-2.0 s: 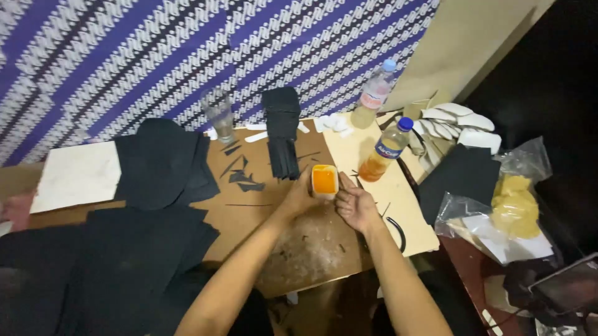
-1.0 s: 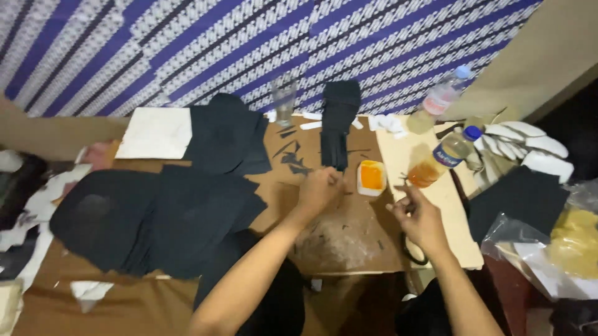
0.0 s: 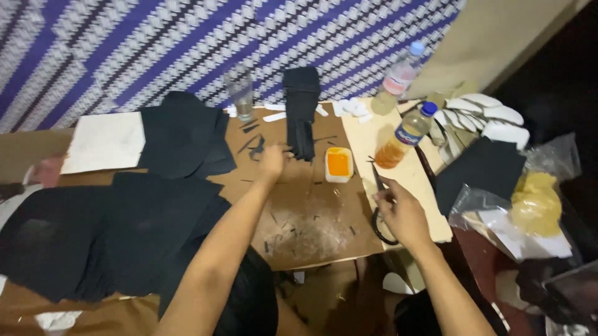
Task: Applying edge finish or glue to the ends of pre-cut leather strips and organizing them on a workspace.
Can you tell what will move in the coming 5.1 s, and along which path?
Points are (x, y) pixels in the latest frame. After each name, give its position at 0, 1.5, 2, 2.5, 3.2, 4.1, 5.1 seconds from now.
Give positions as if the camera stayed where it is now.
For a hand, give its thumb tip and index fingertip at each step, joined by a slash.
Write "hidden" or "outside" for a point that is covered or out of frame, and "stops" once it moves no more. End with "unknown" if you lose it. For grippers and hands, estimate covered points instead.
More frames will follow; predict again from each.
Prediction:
large black scissors: (383, 198) (244, 197) stops
black leather strip: hidden (279, 138) (313, 207) (317, 211) (322, 216) stops
left hand: (290, 154)/(289, 148) (263, 153)/(265, 147) (311, 221)/(298, 216) (314, 230)/(304, 219) (313, 233)/(302, 225) (306, 223)/(300, 219) (304, 223)/(301, 218)
right hand: (375, 199)/(378, 180) (266, 232)/(281, 216) (329, 183)/(338, 167) (345, 166)/(345, 164) (359, 184)/(357, 191) (358, 207)/(363, 195) (351, 226)/(341, 214)

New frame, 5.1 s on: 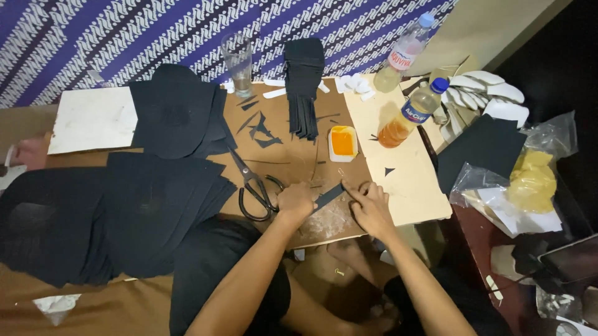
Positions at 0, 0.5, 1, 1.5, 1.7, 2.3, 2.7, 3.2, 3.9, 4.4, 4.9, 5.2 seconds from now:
left hand: (309, 202)/(305, 198) (300, 192)/(298, 195) (301, 192)/(300, 194) (305, 193)/(307, 196) (301, 194)/(302, 197) (289, 185)/(287, 191) (288, 185)/(288, 190) (286, 186)/(286, 190) (289, 187)/(289, 194) (316, 183)/(315, 190) (321, 183)/(318, 191) (322, 182)/(317, 190)
right hand: (355, 205)/(345, 193) (343, 216)/(333, 208) (322, 237)/(321, 224) (337, 159)/(346, 146) (331, 148)/(338, 145) (330, 189)/(342, 187) (338, 201)/(332, 190) (320, 233)/(314, 220) (306, 238)/(299, 216) (366, 201)/(379, 184) (342, 214)/(359, 200) (342, 216)/(359, 200)

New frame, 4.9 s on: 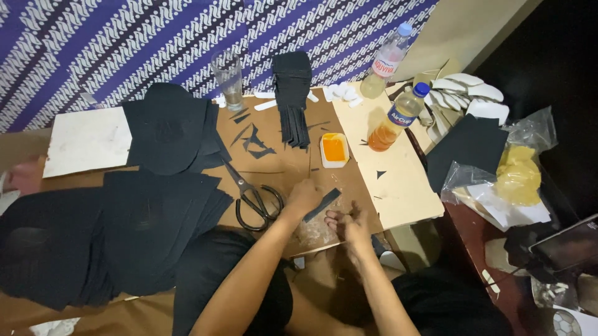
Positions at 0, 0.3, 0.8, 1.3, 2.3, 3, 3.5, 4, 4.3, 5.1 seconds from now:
black leather strip: (322, 204) (323, 202) (330, 196) (349, 199) (360, 165) stops
left hand: (316, 188)/(314, 196) (318, 186)/(313, 195) (325, 197)/(317, 199) (350, 194)/(344, 200) (323, 181)/(322, 182) (262, 169)/(258, 181) (281, 139)/(280, 142) (280, 133)/(278, 134) (263, 128)/(262, 130) (315, 205)/(314, 208)
right hand: (339, 217)/(355, 201) (339, 219)/(354, 202) (338, 220)/(353, 204) (363, 209)/(375, 196) (366, 166)/(377, 151) (323, 156)/(334, 145) (333, 155)/(339, 154) (341, 161)/(346, 160) (342, 160)/(346, 160) (381, 173)/(378, 163)

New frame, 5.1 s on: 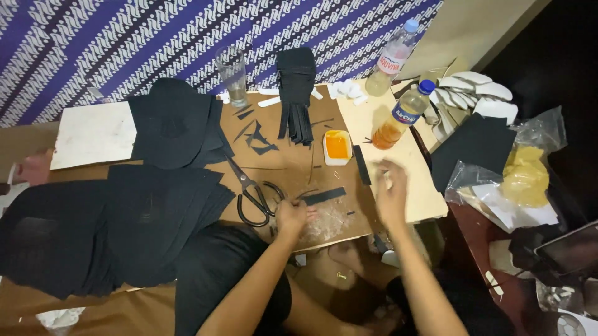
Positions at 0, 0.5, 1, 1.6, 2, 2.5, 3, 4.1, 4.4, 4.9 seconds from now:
left hand: (315, 204)/(314, 208) (314, 206)/(311, 209) (303, 206)/(301, 211) (269, 179)/(266, 186) (281, 191)/(280, 196) (279, 190)/(278, 196) (277, 191)/(278, 197) (291, 200)/(292, 203) (295, 203)/(293, 208) (285, 192)/(286, 200)
right hand: (380, 173)/(378, 163) (343, 208)/(338, 190) (345, 203)/(341, 185) (333, 211)/(331, 190) (319, 220)/(319, 197) (297, 230)/(295, 205) (303, 230)/(301, 208) (357, 219)/(362, 205) (357, 203)/(364, 182) (357, 206)/(369, 185)

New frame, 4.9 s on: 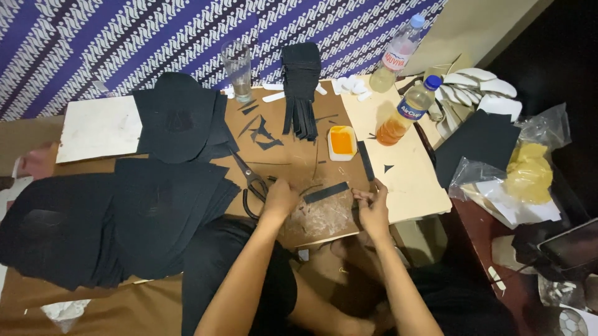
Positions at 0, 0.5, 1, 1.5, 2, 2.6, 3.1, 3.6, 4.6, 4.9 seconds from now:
black leather strip: (326, 192) (326, 192) (327, 192) (329, 191) (331, 188) (338, 195) (383, 170) (380, 155) stops
left hand: (291, 188)/(291, 195) (298, 192)/(295, 194) (306, 199)/(304, 203) (307, 195)/(299, 189) (325, 195)/(323, 198) (336, 211)/(322, 210) (336, 212)/(326, 211) (329, 213)/(327, 206) (321, 191)/(318, 195) (317, 187)/(326, 196)
right hand: (363, 201)/(374, 181) (360, 203)/(371, 181) (360, 201)/(372, 179) (361, 201)/(372, 180) (343, 204)/(356, 196) (348, 210)/(363, 200) (393, 176)/(409, 164) (394, 172)/(404, 165) (369, 160)/(376, 145) (333, 148)/(345, 138)

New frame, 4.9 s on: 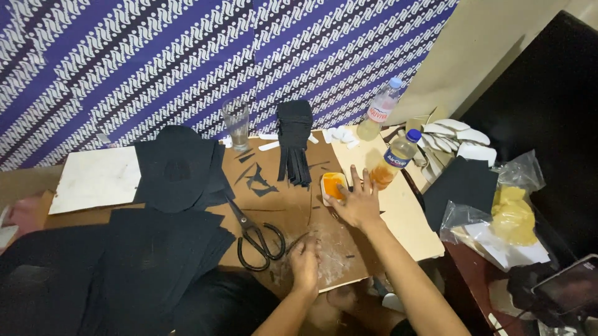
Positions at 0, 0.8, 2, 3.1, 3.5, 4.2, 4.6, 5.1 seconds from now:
left hand: (312, 234)/(320, 243) (305, 221)/(298, 218) (324, 252)/(316, 251) (315, 242)/(311, 246) (312, 241)/(308, 248) (313, 241)/(303, 249) (298, 240)/(293, 247) (296, 241)/(292, 249)
right hand: (326, 195)/(337, 185) (342, 196)/(347, 198) (391, 220)/(387, 209) (331, 275)/(329, 244) (355, 253)/(357, 247) (350, 255)/(344, 240) (324, 268)/(318, 251) (324, 266)/(320, 252)

